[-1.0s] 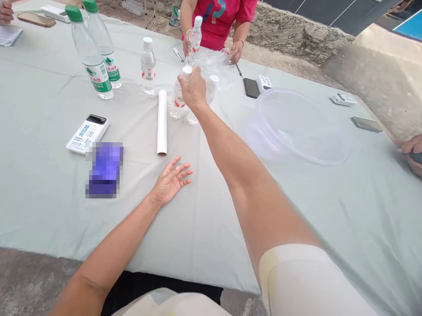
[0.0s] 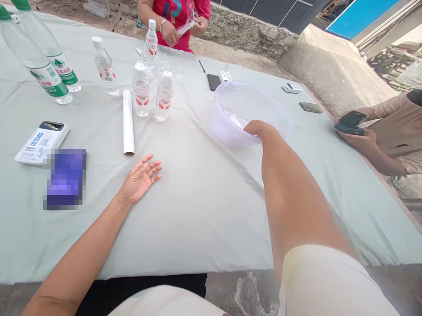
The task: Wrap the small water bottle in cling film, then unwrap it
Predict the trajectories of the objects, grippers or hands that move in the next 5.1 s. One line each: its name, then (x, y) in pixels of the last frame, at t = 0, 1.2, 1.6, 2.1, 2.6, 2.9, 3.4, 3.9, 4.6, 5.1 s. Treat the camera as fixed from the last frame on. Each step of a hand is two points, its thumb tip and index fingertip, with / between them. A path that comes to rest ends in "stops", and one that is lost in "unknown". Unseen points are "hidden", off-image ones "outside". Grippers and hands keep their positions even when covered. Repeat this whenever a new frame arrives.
roll of cling film: (128, 122) (128, 122) (128, 122) (128, 122) (128, 122) (128, 122) (128, 122) (126, 121) (146, 173) (114, 121)
sheet of clear cling film: (236, 121) (170, 164) (178, 170) (188, 173) (184, 177) (184, 181) (181, 180) (197, 183) stops
left hand: (149, 163)/(152, 157) (140, 172)/(136, 163) (163, 189)/(167, 184) (162, 194)/(159, 182) (159, 206)/(156, 180) (151, 209)/(155, 184) (149, 204)/(156, 184) (135, 143)/(123, 128) (144, 199)/(140, 182) (119, 138)/(110, 122)
right hand: (248, 117)/(247, 122) (197, 173)/(197, 171) (192, 178)/(191, 175) (241, 174)/(242, 171) (185, 194)/(183, 178) (214, 182)/(215, 171) (192, 198)/(191, 180) (162, 204)/(158, 193) (189, 179)/(186, 172) (185, 180)/(183, 173)

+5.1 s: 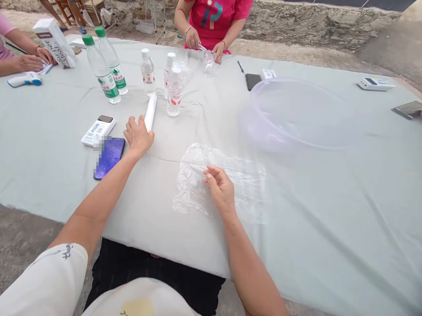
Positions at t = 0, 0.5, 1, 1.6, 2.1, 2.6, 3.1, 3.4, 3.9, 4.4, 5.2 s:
small water bottle with red label: (168, 74) (171, 71) (180, 107) (197, 173) (196, 176) (193, 175) (193, 177) (201, 173) (227, 177) (248, 180) (246, 181)
roll of cling film: (150, 114) (148, 118) (145, 122) stops
sheet of clear cling film: (220, 183) (220, 183) (220, 183) (220, 183) (220, 183) (221, 181) (216, 187) (223, 185) (234, 180) (246, 181) (244, 179)
left hand: (153, 130)/(147, 116) (175, 82)/(167, 74) unknown
right hand: (208, 174)/(206, 168) (210, 174)/(207, 168) (209, 175)/(206, 168) (210, 175)/(209, 166) (203, 178)/(206, 168) (201, 168)/(201, 165) (190, 154)/(186, 159) (210, 155)/(203, 158) (227, 171)/(230, 169) (247, 173)/(248, 163) (247, 184)/(252, 176)

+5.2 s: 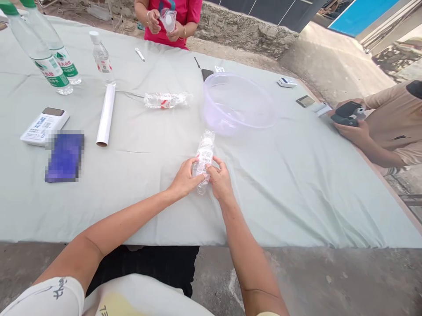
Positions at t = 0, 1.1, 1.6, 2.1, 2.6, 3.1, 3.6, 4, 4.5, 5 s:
small water bottle with red label: (204, 160) (171, 113) (177, 100) (181, 97) stops
sheet of clear cling film: (204, 160) (172, 115) (178, 102) (183, 97) (186, 95) stops
sheet of clear cling film: hidden hidden hidden hidden hidden (236, 111) (230, 98) (225, 88) (167, 165) (172, 166)
left hand: (204, 175)/(200, 161) (151, 150)/(160, 150) (156, 155)/(162, 152) (156, 155)/(162, 152) (162, 160)/(165, 155) (169, 165)/(172, 161) (167, 165)/(170, 163) (162, 160)/(166, 159) (164, 164)/(169, 160) (162, 170)/(166, 170)
right hand: (206, 163)/(210, 156) (179, 92)/(178, 96) (174, 89)/(181, 84) (187, 98)/(198, 87) (177, 150)/(174, 147) (179, 150)/(174, 150) unknown

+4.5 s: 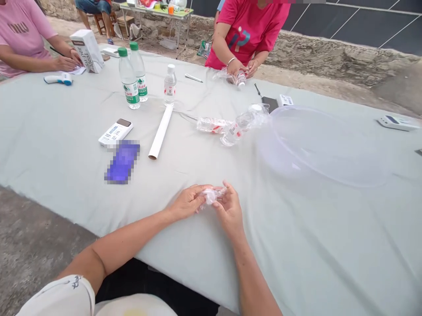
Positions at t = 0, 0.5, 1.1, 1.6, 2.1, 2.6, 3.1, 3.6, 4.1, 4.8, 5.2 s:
sheet of clear cling film: (211, 195) (217, 198) (216, 195) (228, 200) (208, 201) (219, 208) (224, 208) (220, 207) (216, 201) (207, 223) (215, 220)
left hand: (210, 195)/(215, 190) (206, 200)/(209, 200) (217, 205)/(210, 212) (211, 197)/(207, 206) (203, 183)/(196, 188) (208, 189)/(200, 195) (205, 191)/(198, 196) (208, 190)/(204, 186) (186, 162)/(187, 173) (200, 174)/(198, 186) (199, 173)/(195, 185)
right hand: (211, 199)/(218, 186) (239, 195)/(236, 197) (262, 197)/(245, 187) (219, 199)/(220, 209) (220, 205)/(224, 216) (248, 205)/(229, 196) (239, 202)/(241, 203) (239, 200)/(236, 194) (257, 201)/(259, 200) (228, 216)/(226, 199) (250, 208)/(249, 203)

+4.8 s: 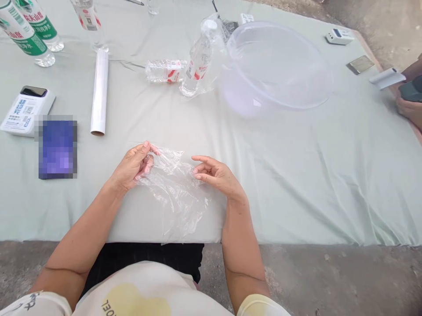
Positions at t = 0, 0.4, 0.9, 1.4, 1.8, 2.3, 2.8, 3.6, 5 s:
sheet of clear cling film: (175, 189) (182, 183) (188, 189) (187, 191) (182, 196) (185, 184) (181, 175) (190, 173) (186, 169)
left hand: (153, 141)/(157, 155) (152, 140)/(155, 155) (160, 158)/(161, 166) (157, 157)/(157, 159) (179, 183)/(185, 190) (170, 194)/(173, 158) (173, 200)/(174, 157) (143, 143)/(137, 148) (125, 194)/(128, 202)
right hand: (194, 174)/(191, 159) (214, 160)/(212, 155) (223, 153)/(223, 152) (222, 153)/(221, 151) (213, 155)/(208, 153) (218, 154)/(216, 153) (242, 151)/(239, 148) (167, 189)/(169, 157) (169, 188)/(167, 157)

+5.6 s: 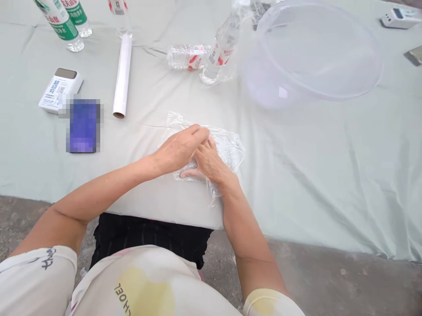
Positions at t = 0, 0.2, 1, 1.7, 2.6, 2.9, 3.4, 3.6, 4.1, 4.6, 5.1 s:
small water bottle with red label: outside outside outside outside outside outside outside hidden (180, 144) (151, 151) (169, 163)
sheet of clear cling film: (203, 154) (199, 155) (196, 165) (190, 162) (194, 168) (196, 166) (202, 161) (202, 164) (205, 162) (194, 163) (194, 159)
left hand: (188, 145)/(199, 148) (170, 155)/(177, 155) (158, 191)/(175, 155) (155, 190)/(176, 150) (157, 44)/(145, 26) (153, 21)/(143, 12) (130, 44)/(130, 52) (140, 77)/(160, 87) (175, 130)/(182, 144) (150, 142)/(158, 151) (169, 158)/(167, 164)
right hand: (178, 173)/(179, 138) (178, 174)/(180, 137) (244, 199)/(238, 178) (170, 184)/(170, 144) (171, 183)/(171, 145) (171, 182)/(171, 145) (171, 181)/(171, 140) (170, 181)/(170, 141) (168, 180)/(172, 140) (168, 179)/(173, 137) (170, 177)/(176, 137)

